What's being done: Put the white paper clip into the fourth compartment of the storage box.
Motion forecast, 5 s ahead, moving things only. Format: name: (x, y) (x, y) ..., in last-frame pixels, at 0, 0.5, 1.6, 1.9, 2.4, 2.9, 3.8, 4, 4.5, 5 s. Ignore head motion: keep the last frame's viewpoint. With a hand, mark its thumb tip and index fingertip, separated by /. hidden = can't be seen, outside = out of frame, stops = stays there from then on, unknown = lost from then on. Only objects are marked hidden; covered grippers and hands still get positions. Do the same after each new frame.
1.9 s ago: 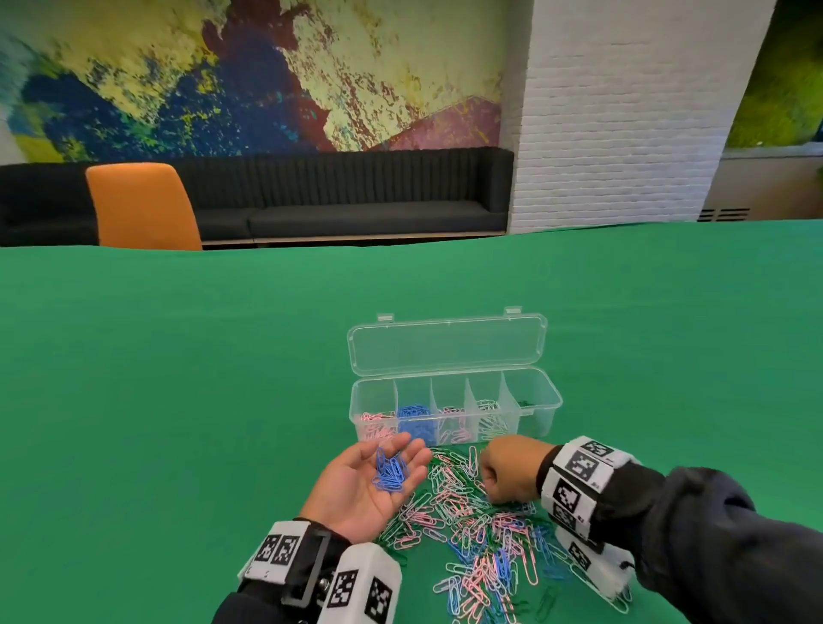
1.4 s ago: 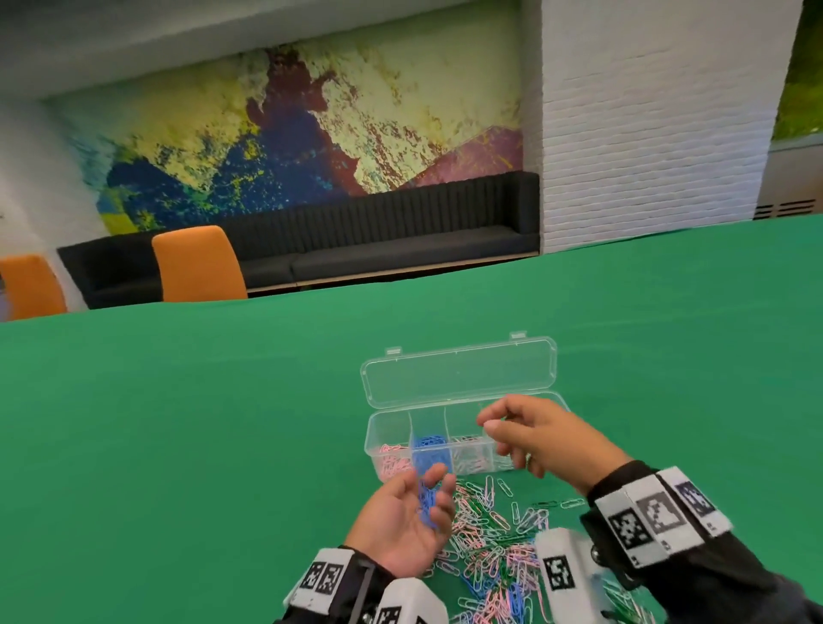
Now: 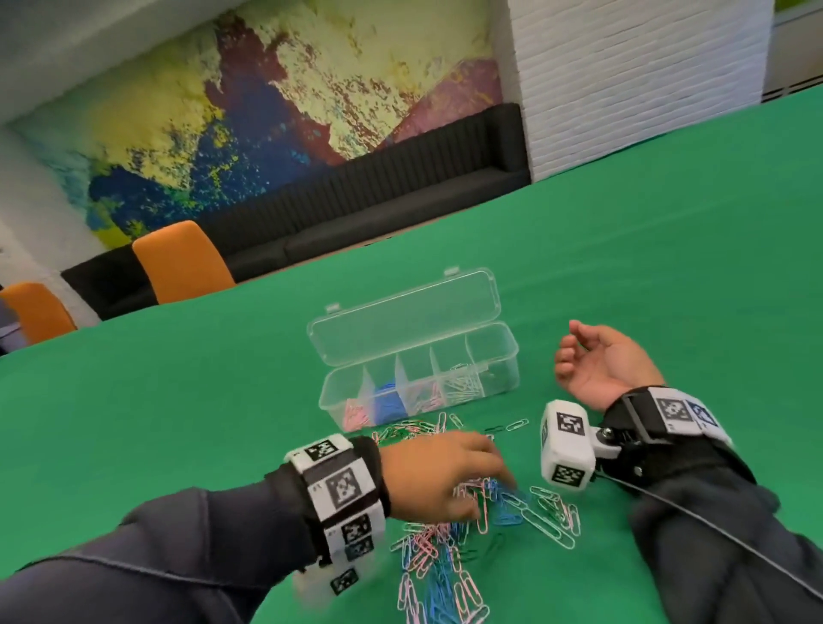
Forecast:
bunch of blue paper clips: hidden hidden (510, 403) (523, 400) (514, 414) (525, 401) stops
left hand: (479, 501)/(515, 474) (495, 475)/(493, 469) (442, 387)/(444, 381) (473, 474)/(472, 462) (479, 398)/(475, 399) (455, 450)/(459, 444) (457, 453)/(457, 444) (468, 460)/(463, 449) (456, 442)/(453, 449) (451, 433)/(457, 423)
right hand: (572, 330)/(571, 327) (578, 331)/(575, 324) (515, 357)/(480, 375) (528, 357)/(507, 366) (507, 368)/(486, 385) (524, 362)/(502, 373) (527, 364)/(508, 371) (528, 364)/(509, 370) (523, 365)/(505, 373) (522, 367)/(503, 374)

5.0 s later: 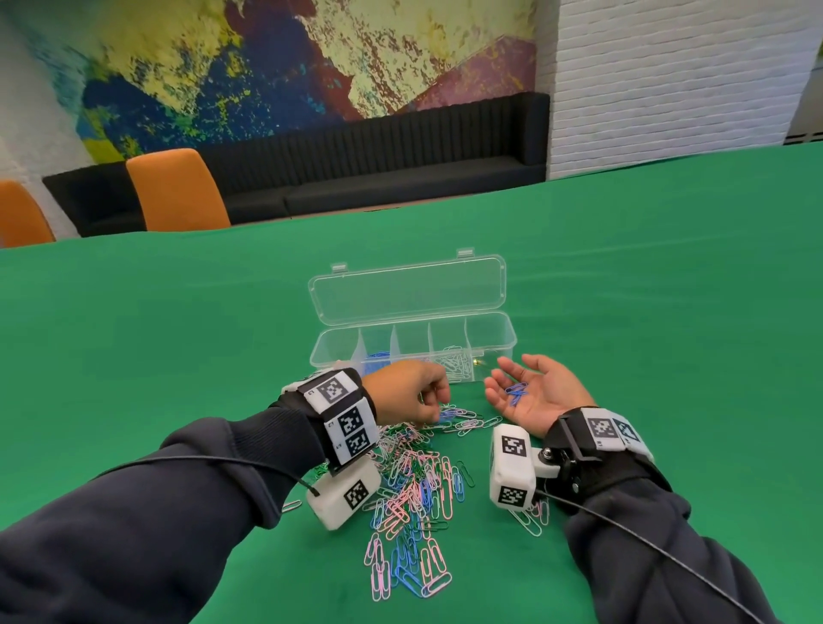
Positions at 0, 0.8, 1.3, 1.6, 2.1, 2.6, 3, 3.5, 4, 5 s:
bunch of blue paper clips: (516, 394) (508, 388) (516, 382) (514, 385) (504, 395) (496, 389) stops
left hand: (437, 410)/(444, 402) (446, 436)/(453, 432) (448, 465)/(451, 455) (449, 457)/(445, 445) (474, 360)/(478, 346) (413, 485)/(438, 473) (433, 483)/(434, 468) (437, 412)/(428, 407) (448, 387)/(435, 385) (397, 432)/(420, 429)
right hand: (517, 358)/(498, 362) (511, 356)/(490, 362) (519, 351)/(501, 353) (516, 354)/(496, 356) (501, 361)/(480, 369) (494, 359)/(475, 364) (491, 359)/(472, 364) stops

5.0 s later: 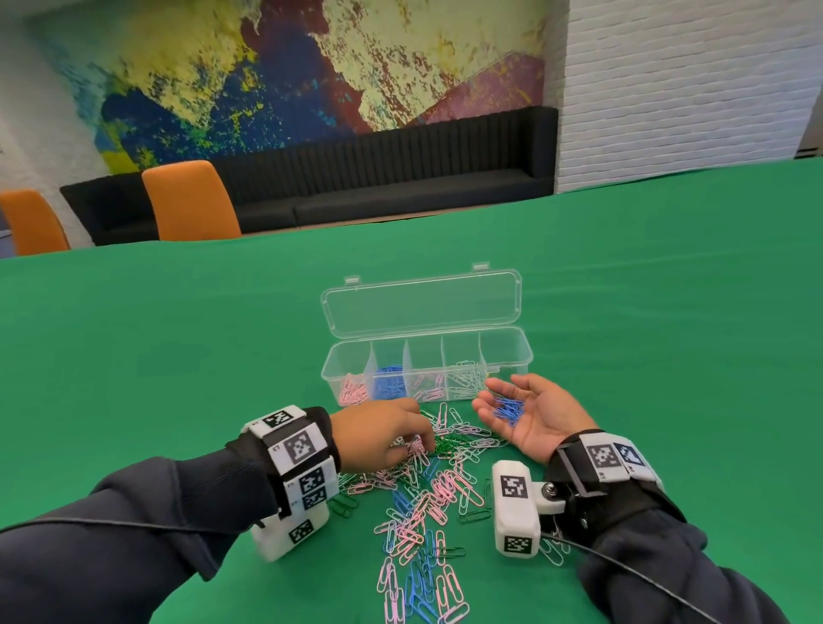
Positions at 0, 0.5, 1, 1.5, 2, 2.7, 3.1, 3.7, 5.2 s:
bunch of blue paper clips: (508, 409) (509, 409) (511, 407) (511, 405) (505, 410) (494, 413) (492, 414) (484, 422) (495, 418)
left hand: (410, 450)/(433, 448) (427, 463)/(441, 445) (427, 470)/(440, 460) (431, 465)/(439, 460) (461, 409)/(457, 404) (394, 495)/(402, 488) (412, 487)/(413, 479) (460, 389)/(469, 367) (456, 361)/(457, 357)
right hand: (506, 378)/(484, 386) (506, 378)/(486, 384) (508, 375)/(488, 383) (508, 375)/(487, 380) (502, 378)/(481, 385) (497, 378)/(466, 392) (495, 379)/(463, 391) (485, 383)/(451, 404) (493, 381)/(463, 395)

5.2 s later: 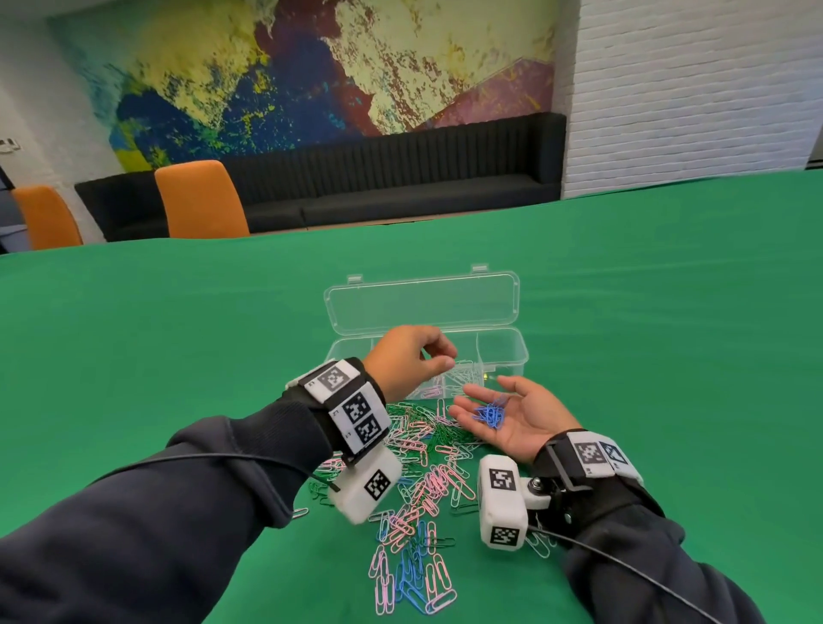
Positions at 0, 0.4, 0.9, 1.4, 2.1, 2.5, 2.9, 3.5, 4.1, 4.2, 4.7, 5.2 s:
left hand: (453, 358)/(454, 355) (424, 430)/(430, 425) (428, 431)/(427, 429) (453, 385)/(450, 386) (408, 473)/(412, 456) (417, 466)/(415, 465) (433, 404)/(432, 407) (456, 376)/(465, 360) (400, 497)/(427, 479) (400, 481)/(423, 468) (396, 486)/(393, 482) (398, 502)/(400, 488)
right hand: (489, 379)/(460, 392) (499, 375)/(467, 386) (502, 373)/(473, 382) (493, 381)/(466, 393) (495, 380)/(467, 389) stops

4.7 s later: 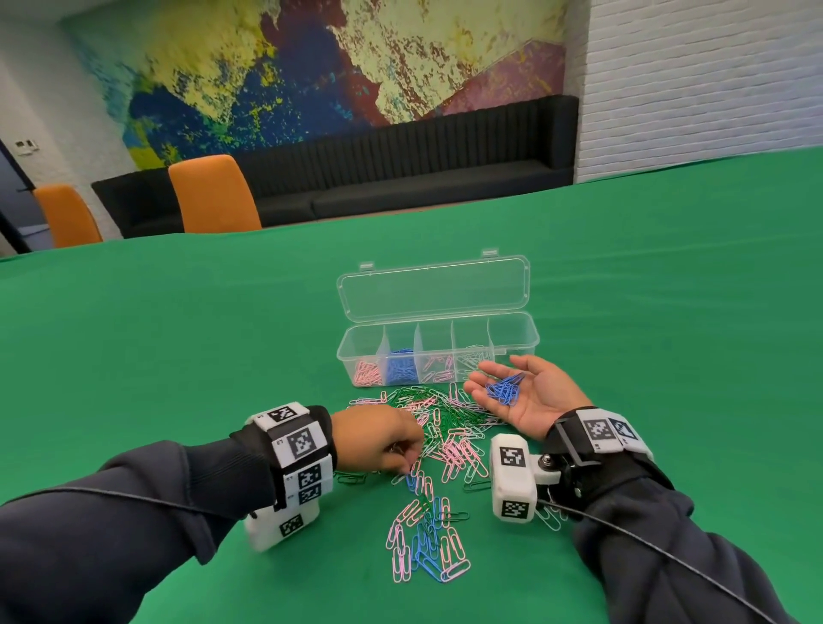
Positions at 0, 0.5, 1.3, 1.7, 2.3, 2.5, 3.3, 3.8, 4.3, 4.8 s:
bunch of blue paper clips: (504, 390) (505, 389) (505, 391) (446, 334) hidden hidden hidden hidden hidden hidden
left hand: (410, 464)/(407, 460) (413, 479)/(414, 466) (365, 355)/(377, 354) (303, 342)/(311, 336) (324, 352)/(331, 345) (334, 364)/(345, 359) (355, 372)/(363, 369) (334, 367)/(342, 361) (304, 360)/(310, 353) (350, 376)/(361, 373)
right hand: (505, 360)/(477, 369) (506, 358)/(478, 367) (508, 360)/(479, 368) (451, 304)/(422, 312) (417, 292)/(401, 299) (428, 404)/(413, 401) (426, 473)/(418, 466) (409, 437)/(395, 434) (423, 409)/(408, 408) (412, 411)/(410, 407)

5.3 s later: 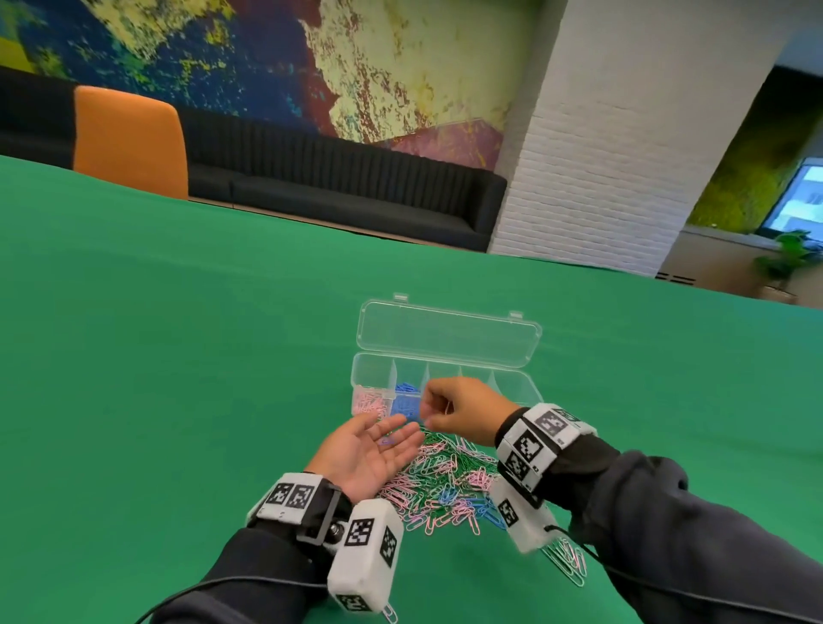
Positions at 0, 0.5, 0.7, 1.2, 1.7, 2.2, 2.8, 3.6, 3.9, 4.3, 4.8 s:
bunch of blue paper clips: (385, 443) (384, 445) (386, 447) (396, 450) (395, 456) (402, 458) (412, 465) (411, 464) (410, 462) (389, 432) (396, 357)
left hand: (381, 414)/(408, 420) (383, 417)/(400, 418) (387, 420)/(406, 421) (390, 418)/(420, 423) (400, 432)/(416, 420) (398, 421)/(429, 432) (407, 425)/(440, 444) (403, 424)/(435, 440) (402, 424)/(435, 439) (379, 398)/(414, 407) (391, 329)/(414, 339)
right hand: (422, 420)/(417, 415) (455, 480)/(455, 480) (438, 451)/(442, 449) (466, 465)/(465, 464) (476, 476)/(478, 483) (483, 499)/(474, 496) (476, 491)/(474, 484) (496, 496)/(508, 497) (475, 448)/(488, 456) (475, 398)/(480, 410) (491, 403)/(486, 414)

